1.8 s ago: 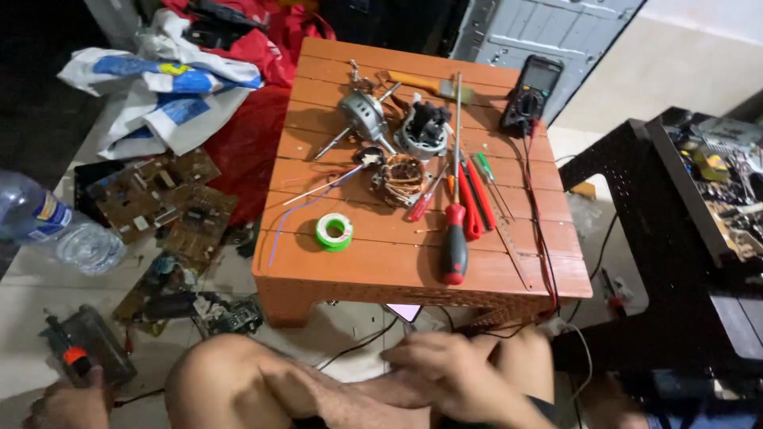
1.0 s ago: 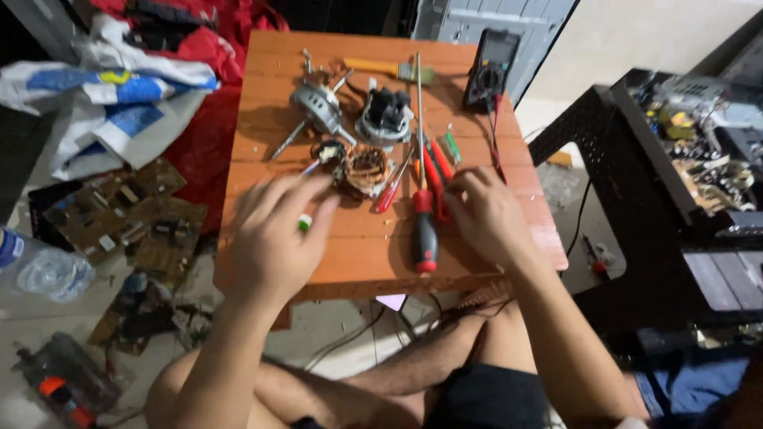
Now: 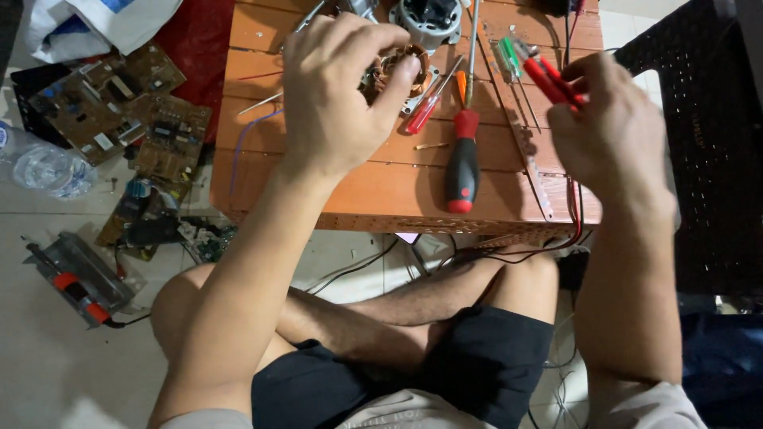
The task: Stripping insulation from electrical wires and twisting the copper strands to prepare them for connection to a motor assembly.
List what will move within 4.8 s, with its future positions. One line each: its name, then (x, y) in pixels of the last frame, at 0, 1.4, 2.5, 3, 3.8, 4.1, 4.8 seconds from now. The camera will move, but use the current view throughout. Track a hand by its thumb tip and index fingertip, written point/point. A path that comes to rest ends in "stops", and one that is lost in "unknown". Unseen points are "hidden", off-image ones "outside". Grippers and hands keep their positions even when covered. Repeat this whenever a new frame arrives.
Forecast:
red utility knife: (553, 81) (441, 48) (441, 61) (476, 48) (474, 51) (476, 49) (509, 40)
thin purple wire: (254, 123) hidden (246, 131) (247, 128) (250, 124) (248, 124) (318, 71)
left hand: (412, 57)/(407, 42) (371, 82)/(375, 72) (377, 72)/(372, 69) (404, 82)/(396, 65) (389, 66)/(387, 61) (400, 74)/(391, 69) (364, 49)/(364, 44)
right hand: (570, 104)/(576, 81) (409, 68)/(419, 26) (424, 79)/(432, 51) (440, 59)/(446, 23) (432, 62)/(435, 17) (432, 57)/(437, 16) (408, 77)/(405, 42)

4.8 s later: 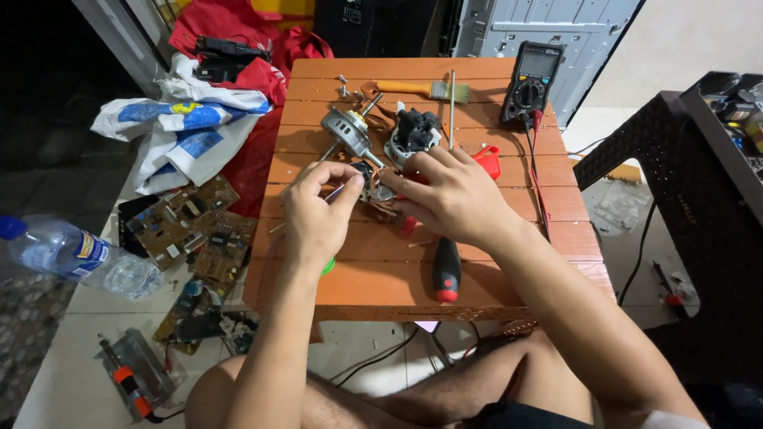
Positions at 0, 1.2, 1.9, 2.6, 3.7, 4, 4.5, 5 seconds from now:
red utility knife: (459, 170) (433, 200) (459, 170) (437, 187) (445, 189) (444, 189) (446, 188) (453, 182)
thin purple wire: (330, 195) (331, 198) (332, 197) (329, 196) (276, 242) (274, 243) hidden hidden
left hand: (359, 182)/(358, 179) (358, 181)/(358, 177) (362, 184)/(359, 180) (364, 185)/(364, 181) (355, 196)/(355, 195) (356, 195)/(356, 194) (360, 193)/(360, 190) (365, 193)/(365, 189)
right hand: (389, 200)/(386, 177) (393, 210)/(391, 195) (400, 188)/(396, 170) (389, 200)/(382, 183) (382, 202)/(383, 178) (384, 202)/(383, 176) (385, 200)/(383, 174) (391, 193)/(386, 170)

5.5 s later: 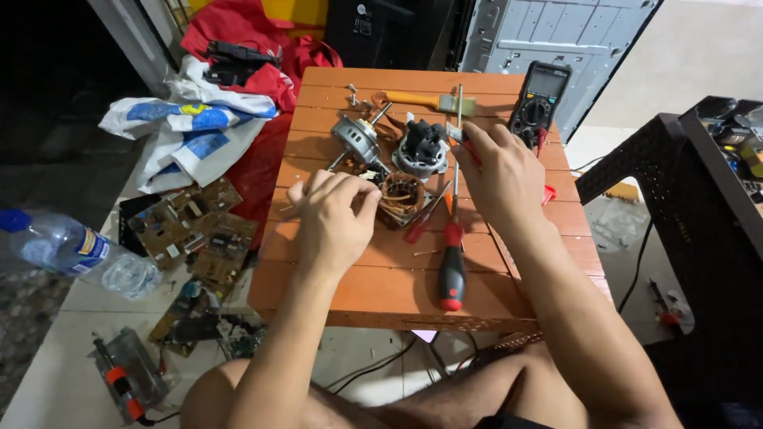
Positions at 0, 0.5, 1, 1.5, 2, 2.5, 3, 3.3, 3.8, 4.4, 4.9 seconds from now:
red utility knife: (503, 170) (513, 186) (494, 198) stops
thin purple wire: hidden hidden (283, 220) (314, 201) hidden hidden hidden hidden hidden hidden hidden
left hand: (377, 195)/(374, 192) (398, 194)/(396, 194) (404, 198)/(397, 201) (353, 174)/(345, 155) (350, 175)/(359, 149) (377, 194)/(386, 183) (376, 188)/(371, 187) (370, 185)/(364, 187) (366, 172)/(365, 178) (375, 190)/(373, 189) (373, 188)/(369, 188)
right hand: (455, 151)/(466, 129) (464, 159)/(473, 137) (411, 203)/(416, 197) (449, 154)/(449, 156) (428, 179)/(426, 165) (408, 192)/(405, 184) (403, 202)/(408, 198) (406, 199)/(411, 197) (406, 199)/(411, 198) (406, 198)/(412, 197) (416, 213)/(423, 210)

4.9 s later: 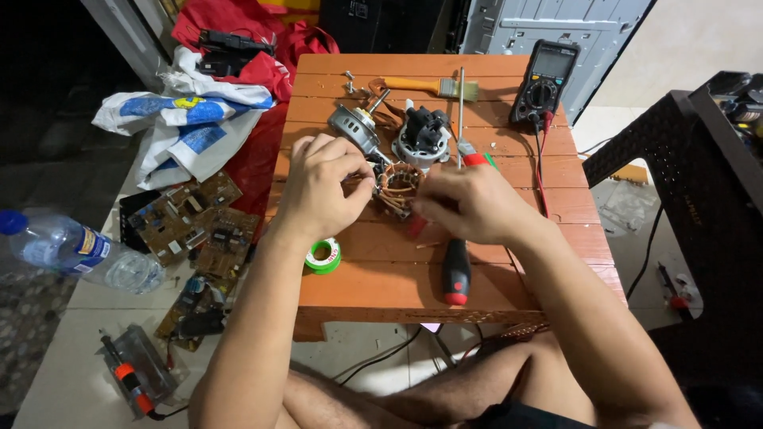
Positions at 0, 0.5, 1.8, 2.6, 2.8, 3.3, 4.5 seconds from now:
short thin wire sleeve: (428, 244) (420, 246) (398, 176) (400, 181) (401, 180) hidden hidden
left hand: (370, 181)/(366, 181) (370, 179)/(370, 177) (395, 197)/(384, 187) (393, 196)/(387, 189) (394, 196)/(387, 190) (398, 197)/(386, 185) (391, 194)/(388, 184)
right hand: (415, 206)/(422, 202) (427, 256)/(433, 241) (411, 176)/(409, 171) (408, 182)/(408, 177) (408, 182)/(408, 178) (405, 190)/(406, 180) (410, 183)/(415, 183)

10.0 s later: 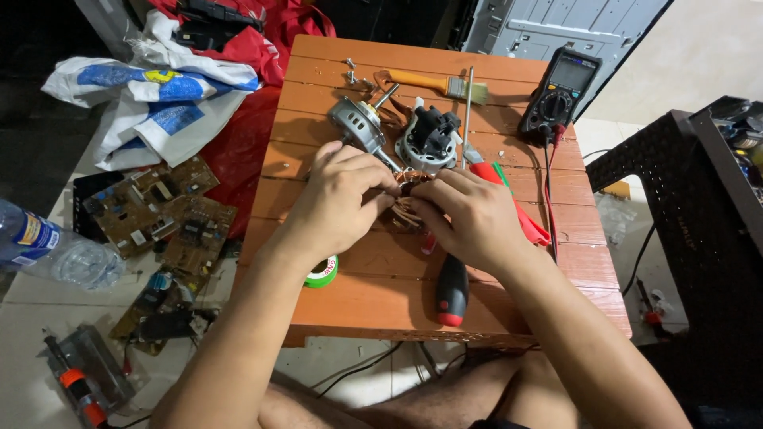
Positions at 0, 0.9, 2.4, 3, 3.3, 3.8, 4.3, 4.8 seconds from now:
left hand: (392, 202)/(393, 195) (386, 201)/(397, 194) (396, 213)/(396, 193) (387, 208)/(390, 200) (387, 210)/(385, 195) (380, 189)/(376, 183) (371, 198)/(370, 197) (358, 206)/(357, 203)
right hand: (413, 199)/(417, 196) (406, 213)/(400, 208) (408, 206)/(415, 200) (401, 212)/(408, 200) (403, 214)/(408, 193) (404, 218)/(409, 192) (414, 201)/(416, 194) (424, 201)/(411, 208)

